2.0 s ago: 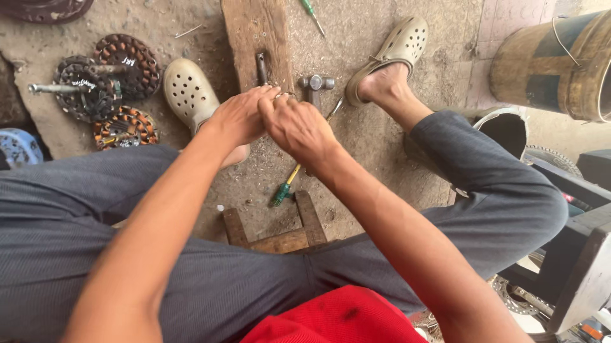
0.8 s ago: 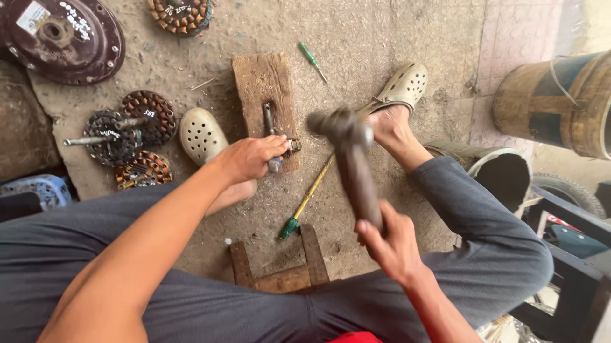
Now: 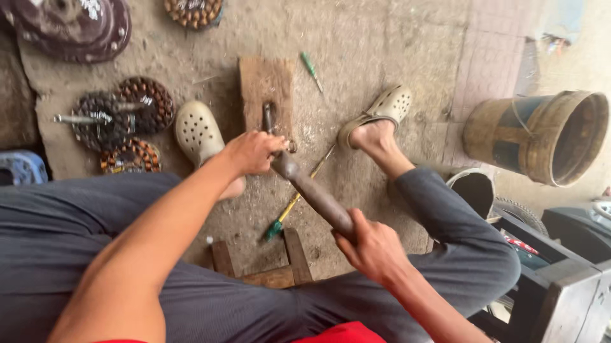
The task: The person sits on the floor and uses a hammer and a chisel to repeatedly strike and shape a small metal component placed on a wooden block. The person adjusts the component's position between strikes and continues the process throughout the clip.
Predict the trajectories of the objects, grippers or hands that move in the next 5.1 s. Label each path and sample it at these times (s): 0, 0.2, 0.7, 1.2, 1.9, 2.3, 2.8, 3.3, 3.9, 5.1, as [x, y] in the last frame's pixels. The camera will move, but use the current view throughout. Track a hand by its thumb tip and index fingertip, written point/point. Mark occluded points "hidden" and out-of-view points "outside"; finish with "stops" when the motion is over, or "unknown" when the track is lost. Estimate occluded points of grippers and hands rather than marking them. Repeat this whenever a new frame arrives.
ball-peen hammer with wooden handle: [313, 193] [374, 175] [312, 183] [371, 160] [376, 202] [355, 154] [319, 136] stops
chisel with blue handle: [281, 148] [283, 146] [283, 145] [283, 144] [266, 132] [249, 128] [252, 132] [287, 143] [417, 214] [289, 166]
small metal stator on a shaft: [285, 145] [280, 134] [272, 128] [279, 132] [274, 133] [274, 133] [274, 133] [274, 133] [274, 132] [279, 134]
left hand: [267, 153]/[285, 143] [269, 152]/[287, 141] [269, 147]/[285, 132] [279, 160]/[285, 142] [274, 139]/[276, 129] [258, 131]/[259, 123] [256, 134]/[262, 122] [293, 145]/[300, 128] [256, 141]/[265, 127] [267, 144]/[270, 125]
right hand: [342, 241]/[354, 220] [353, 236]/[358, 221] [336, 236]/[346, 216] [362, 227]/[369, 224] [367, 235]/[363, 240] [353, 191]/[360, 189] [322, 178]/[327, 165] [296, 152]/[297, 128] [404, 215]/[405, 209] [294, 179]/[288, 160]

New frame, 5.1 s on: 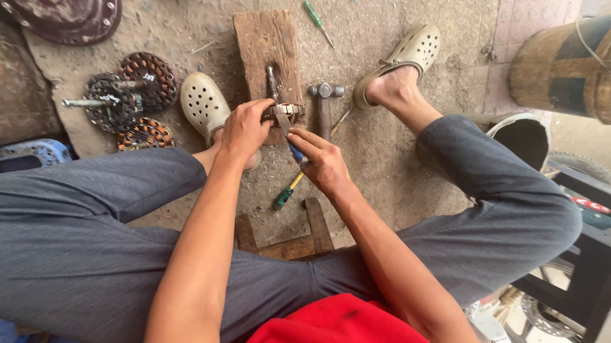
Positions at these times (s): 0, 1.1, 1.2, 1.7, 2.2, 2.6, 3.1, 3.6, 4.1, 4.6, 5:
ball-peen hammer with wooden handle: [325, 118] [325, 118] [325, 118] [327, 134] [355, 105] [325, 160] [347, 153] [330, 160] [396, 161] [414, 136] [411, 146]
chisel with blue handle: [292, 143] [293, 128] [296, 133] [289, 153] [283, 135] [286, 133] [290, 130] [291, 127] [292, 124] [299, 187] [299, 187]
left hand: [271, 122]/[271, 102] [280, 134]/[285, 113] [278, 128]/[285, 111] [272, 129]/[290, 109] [269, 125]/[288, 108] [275, 118]/[288, 104] [272, 113]/[286, 109] [277, 116]/[284, 115] [274, 135]/[283, 130] [273, 115]/[290, 99] [284, 201]/[281, 200]
right hand: [300, 157]/[289, 136] [291, 132]/[277, 116] [296, 134]/[280, 116] [312, 170]/[322, 170] [346, 133]/[352, 149] [347, 211]/[361, 192] [358, 206]/[361, 188] [352, 214]/[366, 209] [373, 225]/[379, 224] [416, 208]/[410, 208] [404, 178]/[397, 184]

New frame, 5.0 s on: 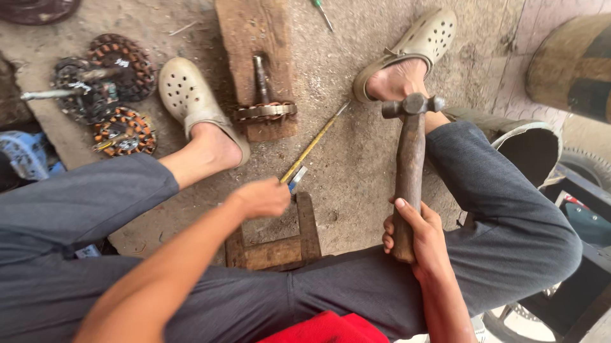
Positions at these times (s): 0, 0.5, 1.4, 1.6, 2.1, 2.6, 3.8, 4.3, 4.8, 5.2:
ball-peen hammer with wooden handle: [410, 167] [393, 158] [401, 158] [405, 165] [412, 178] [412, 177] [385, 175] [367, 187] [339, 169] [381, 208]
chisel with blue handle: [296, 180] [303, 180] [320, 179] [305, 162] [250, 114] [254, 112] [262, 110] [282, 115] [282, 127] [287, 122]
left hand: [276, 205]/[274, 204] [282, 197]/[281, 193] [310, 182]/[308, 180] [308, 170]/[303, 159] [262, 120]/[265, 101] [266, 119]/[268, 110] [271, 123]/[276, 107] [284, 124]/[290, 108] [274, 126]/[282, 112] [268, 137]/[281, 119]
right hand: [400, 201]/[392, 204] [394, 184]/[379, 192] [405, 184]/[386, 190] [407, 190]/[388, 193] [411, 196]/[393, 197] [412, 197]/[393, 198] [374, 242]/[368, 218] [362, 239]/[372, 229] [354, 232]/[368, 189] [357, 256]/[368, 225]

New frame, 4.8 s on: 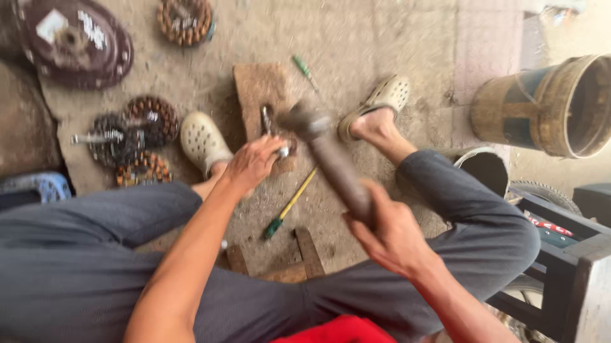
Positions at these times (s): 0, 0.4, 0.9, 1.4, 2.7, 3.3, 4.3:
ball-peen hammer with wooden handle: [336, 170] [372, 197] [331, 185] [334, 180] [397, 203] [394, 202] [321, 177]
chisel with blue handle: [283, 152] [287, 149] [284, 150] [284, 147] [256, 102] [277, 131] hidden
left hand: [277, 149]/[283, 138] [271, 160]/[282, 145] [277, 147]/[288, 138] [274, 147]/[281, 131] [273, 114]/[267, 116] [284, 133]/[279, 133] [285, 147]/[287, 134]
right hand: [352, 220]/[361, 185] [356, 239]/[363, 213] [343, 226]/[354, 201] [342, 227]/[351, 209] [383, 240]/[384, 234] [381, 236]/[385, 235] [335, 217]/[349, 199]

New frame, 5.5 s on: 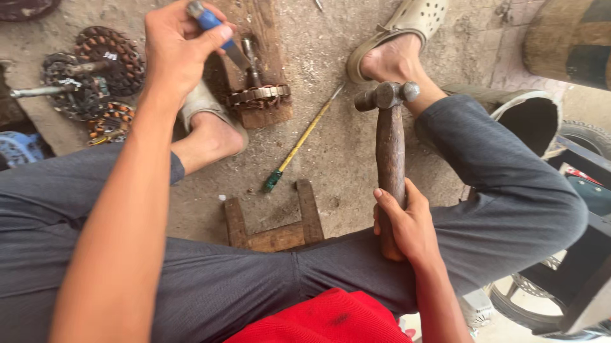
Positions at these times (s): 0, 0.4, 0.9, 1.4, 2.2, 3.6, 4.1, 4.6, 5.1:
ball-peen hammer with wooden handle: [390, 157] [377, 145] [376, 138] [388, 144] [325, 177] [377, 164] [372, 155] [349, 165] [328, 145]
chisel with blue handle: [220, 34] [255, 85] [274, 121] [276, 129] [271, 104] [242, 97] [244, 107] [260, 113] [257, 87]
left hand: [227, 32]/[222, 22] [264, 88]/[253, 82] [278, 100]/[272, 109] [279, 108]/[273, 107] [269, 103]/[267, 90] [250, 106]/[251, 94] [258, 109]/[256, 104] [269, 110]/[261, 81] [267, 95]/[266, 92]
right hand: [378, 192]/[382, 196] [372, 188]/[377, 193] [366, 185]/[371, 188] [361, 188]/[368, 189] [330, 202]/[344, 181] [359, 170]/[360, 178] [355, 165]/[356, 171] [343, 196]/[355, 167] [334, 178]/[343, 165]

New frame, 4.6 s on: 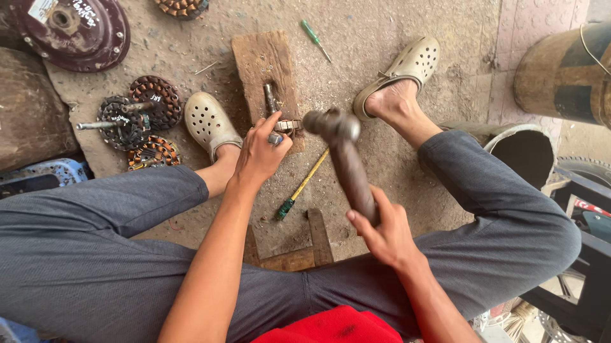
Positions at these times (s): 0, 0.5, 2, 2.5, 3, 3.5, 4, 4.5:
ball-peen hammer with wooden handle: [349, 171] [342, 156] [343, 143] stops
chisel with blue handle: [276, 139] [274, 118] [313, 169] [296, 138] [300, 153] [304, 165] [293, 159] [298, 164]
left hand: [284, 137]/[277, 113] [283, 124]/[282, 122] [293, 158]/[298, 148] [277, 131]/[279, 119] [278, 128]/[282, 120] [274, 127]/[276, 119] stops
right hand: [348, 210]/[359, 185] [341, 195]/[349, 184] [307, 183]/[313, 178] [303, 143]/[304, 142] [278, 135]/[286, 144] [311, 169]/[306, 169] [297, 165]/[291, 170] [300, 172]/[300, 167]

